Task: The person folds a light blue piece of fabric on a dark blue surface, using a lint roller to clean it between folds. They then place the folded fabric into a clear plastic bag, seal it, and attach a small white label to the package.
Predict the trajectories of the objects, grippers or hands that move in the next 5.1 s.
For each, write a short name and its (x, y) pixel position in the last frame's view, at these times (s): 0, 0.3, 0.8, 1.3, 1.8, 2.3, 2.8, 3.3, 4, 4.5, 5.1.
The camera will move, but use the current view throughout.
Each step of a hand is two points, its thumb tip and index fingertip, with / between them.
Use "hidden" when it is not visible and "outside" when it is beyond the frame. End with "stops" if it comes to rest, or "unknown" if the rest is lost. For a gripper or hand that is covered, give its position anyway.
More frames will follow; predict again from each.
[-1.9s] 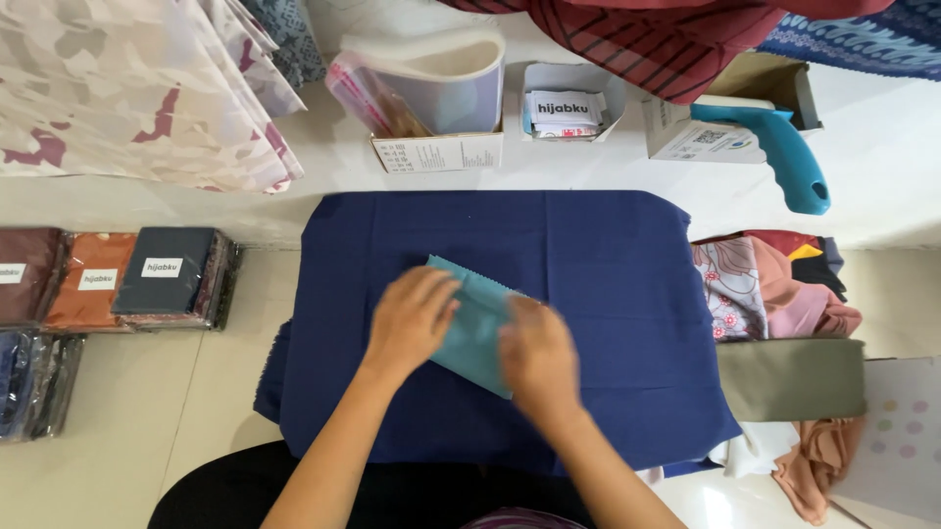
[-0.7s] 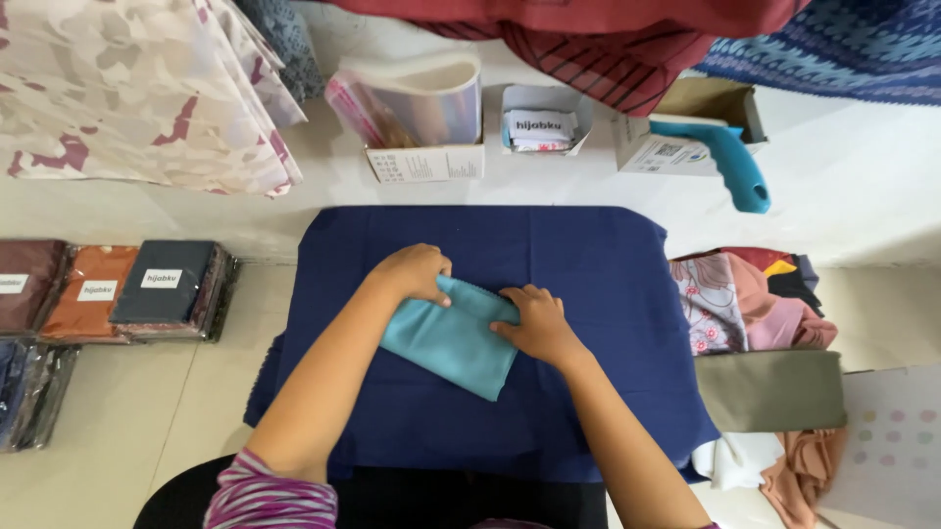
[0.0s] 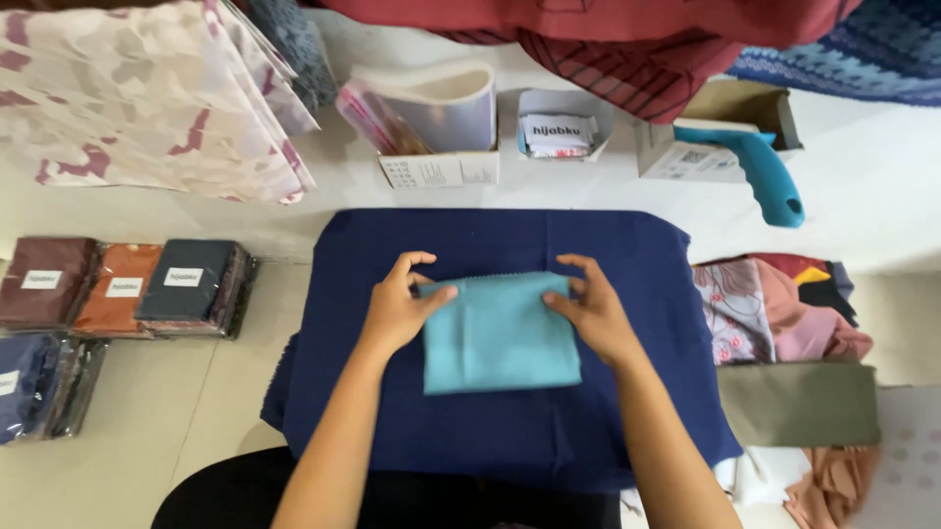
blue-handled lint roller: (747, 153) (747, 153) (747, 153) (747, 153) (747, 153) (747, 153) (753, 140) (647, 287) (551, 292) (550, 299) (553, 305)
left hand: (454, 295)/(433, 262) (442, 289)/(433, 263) (499, 328)/(484, 290) (475, 302)/(467, 284) (462, 297)/(452, 290) (494, 322)/(486, 291) (498, 336)/(480, 298) (437, 353)/(430, 363) (452, 369)/(450, 367) (455, 370)/(457, 356) (442, 369)/(442, 341)
right hand: (549, 302)/(562, 261) (544, 291)/(550, 267) (504, 326)/(531, 283) (508, 331)/(540, 285) (487, 345)/(506, 291) (697, 242)/(707, 219) (723, 159)/(767, 149) (699, 315)/(679, 280) (560, 274)/(595, 292) (554, 274)/(601, 299) (557, 282)/(602, 304)

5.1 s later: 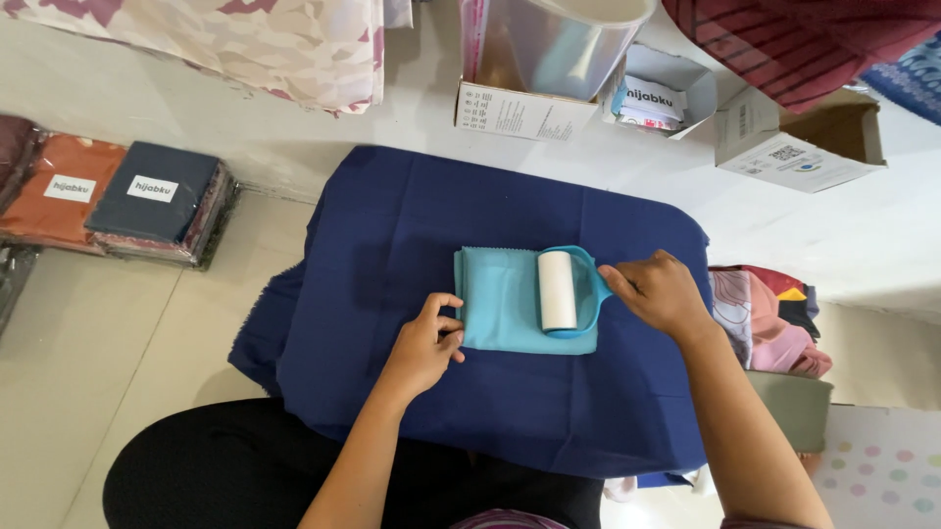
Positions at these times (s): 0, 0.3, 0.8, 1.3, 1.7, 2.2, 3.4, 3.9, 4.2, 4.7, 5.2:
blue-handled lint roller: (582, 289) (586, 291) (529, 314) (611, 312) (545, 284) (619, 286) (551, 281) (631, 289) (561, 332) (629, 339) (911, 191)
left hand: (456, 337)/(459, 308) (456, 335)/(462, 319) (455, 338)/(468, 328) (456, 337)/(471, 332) (504, 290)/(510, 258) (497, 294)/(493, 255) (496, 294)/(492, 256) (498, 298)/(494, 259) (498, 297)/(494, 259) (499, 299)/(493, 262) (494, 303)/(486, 266)
right hand: (599, 266)/(639, 297) (604, 267)/(641, 299) (541, 291)/(577, 317) (631, 291)/(663, 321) (566, 264)/(595, 295) (644, 268)/(672, 298) (576, 257)/(604, 289) (662, 271)/(688, 304) (584, 308)/(615, 342) (660, 323)/(683, 358) outside/(913, 221)

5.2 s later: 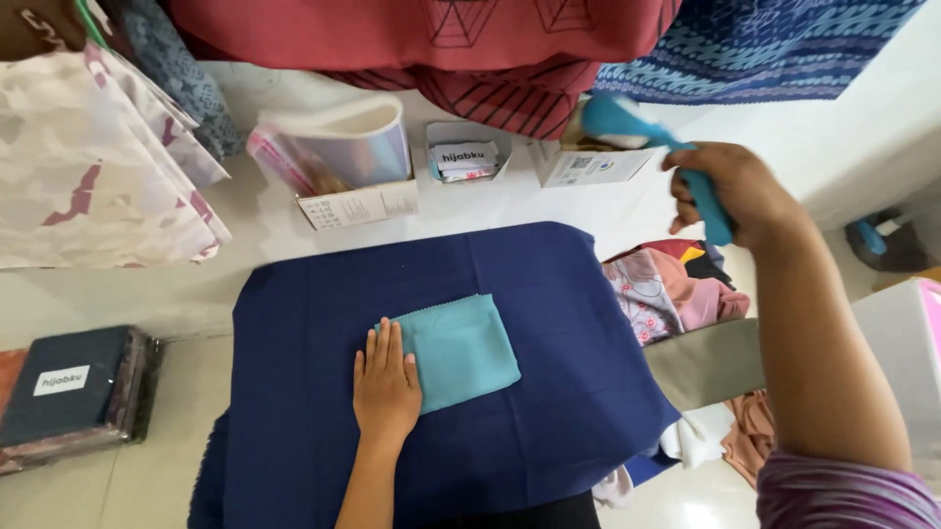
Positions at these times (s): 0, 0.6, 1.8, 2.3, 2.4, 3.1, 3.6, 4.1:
light blue folded fabric: (448, 354) (451, 349) (434, 306) (452, 344) stops
blue-handled lint roller: (662, 143) (630, 150) stops
left hand: (409, 356)/(391, 325) (412, 351)/(387, 319) (371, 310)/(372, 317) (384, 313)/(380, 324) (386, 316)/(366, 316) (434, 370)/(414, 323) (423, 386)/(428, 358) (423, 388)/(421, 386)
right hand: (683, 154)/(668, 165) (687, 234)/(669, 249) (496, 296)/(487, 290) (488, 298)/(490, 303) (489, 297)/(494, 294) (500, 329)/(494, 315) (499, 339)/(491, 338) (517, 346)/(505, 349)

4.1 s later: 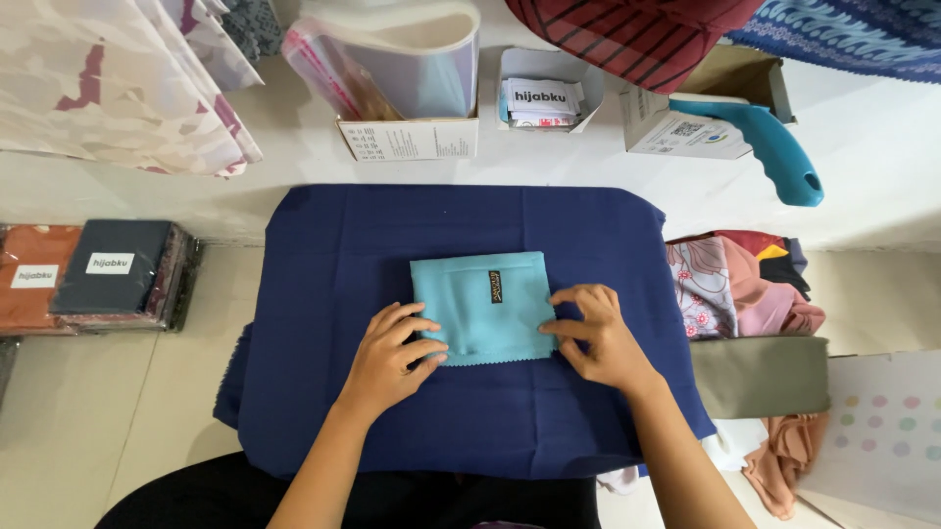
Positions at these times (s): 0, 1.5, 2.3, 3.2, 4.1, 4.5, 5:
blue-handled lint roller: (754, 128) (766, 98) (488, 275) (517, 310) (526, 297) (603, 288) (791, 115)
left hand: (446, 354)/(444, 351) (491, 320)/(452, 265) (465, 306)/(438, 260) (469, 304)/(449, 265) (457, 306)/(446, 266) (463, 310)/(450, 268) (463, 312)/(444, 271)
right hand: (556, 332)/(541, 333) (771, 132)/(797, 98) (516, 281)/(496, 268) (549, 313)/(521, 300) (558, 306)/(535, 296) (641, 304)/(624, 283) (835, 155)/(824, 102)

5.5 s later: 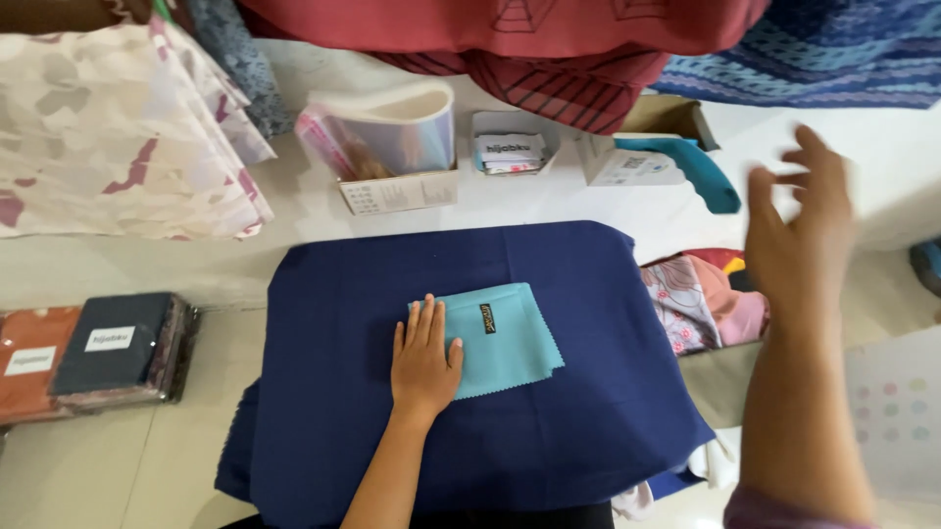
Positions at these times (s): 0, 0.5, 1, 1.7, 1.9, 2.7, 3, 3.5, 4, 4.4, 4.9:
light blue folded fabric: (487, 341) (488, 338) (506, 324) (564, 309) (568, 307) (571, 307) (570, 306) (569, 306) (567, 305) (559, 299) (548, 298)
clear plastic bag: hidden hidden hidden hidden hidden (468, 99) (461, 93) (466, 82) (463, 157) (359, 348) (351, 347)
left hand: (457, 339)/(435, 304) (455, 339)/(437, 301) (453, 335)/(433, 297) (461, 346)/(442, 312) (463, 315)/(454, 291) (435, 100)/(425, 102) (402, 86)/(389, 87) (423, 88)/(406, 78) (265, 168)/(269, 161) (295, 326)/(302, 326) (335, 363)/(323, 357)
right hand: (756, 175)/(796, 128) (500, 306)/(527, 286) (528, 288)/(547, 267) (535, 309)/(533, 273) (518, 324)/(519, 278) (521, 322)/(522, 279) (520, 322)/(520, 280) (521, 322)/(520, 280) (521, 322)/(520, 281) (515, 316)/(510, 276) (505, 311)/(502, 272)

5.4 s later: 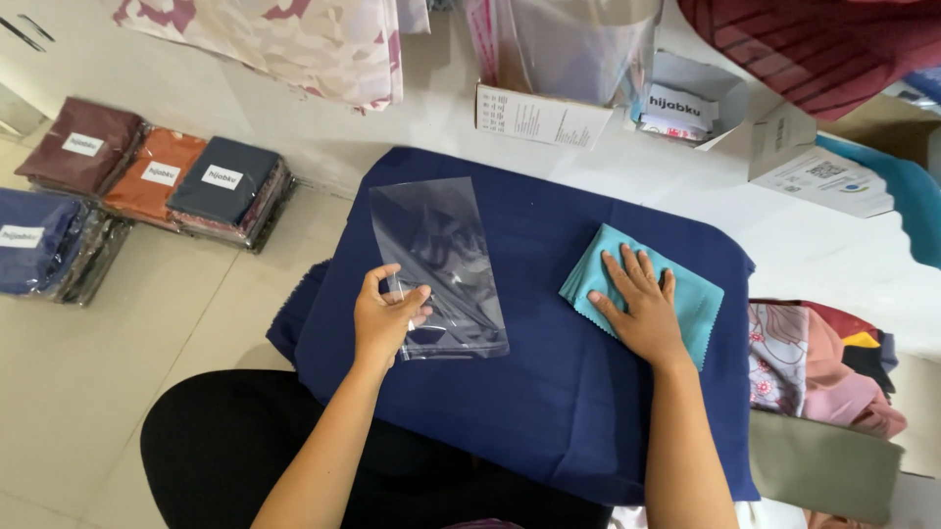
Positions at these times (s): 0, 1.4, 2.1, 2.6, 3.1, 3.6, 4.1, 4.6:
light blue folded fabric: (643, 294) (656, 310) (673, 315) (650, 380) (636, 401) (637, 407) (629, 392) (620, 362)
clear plastic bag: (440, 270) (475, 267) stops
left hand: (427, 290)/(396, 270) (559, 317)/(600, 299) (654, 293)/(644, 277) (624, 343)/(601, 316) (578, 349)/(587, 346) (576, 358)/(574, 370) (569, 346)/(572, 367) (570, 323)/(591, 331)
right hand: (590, 293)/(603, 251) (607, 328)/(602, 299) (726, 358)/(724, 329) (691, 360)/(688, 357) (688, 406)/(694, 396) (681, 462)/(674, 420) (613, 421)/(598, 373) (650, 406)/(607, 387)

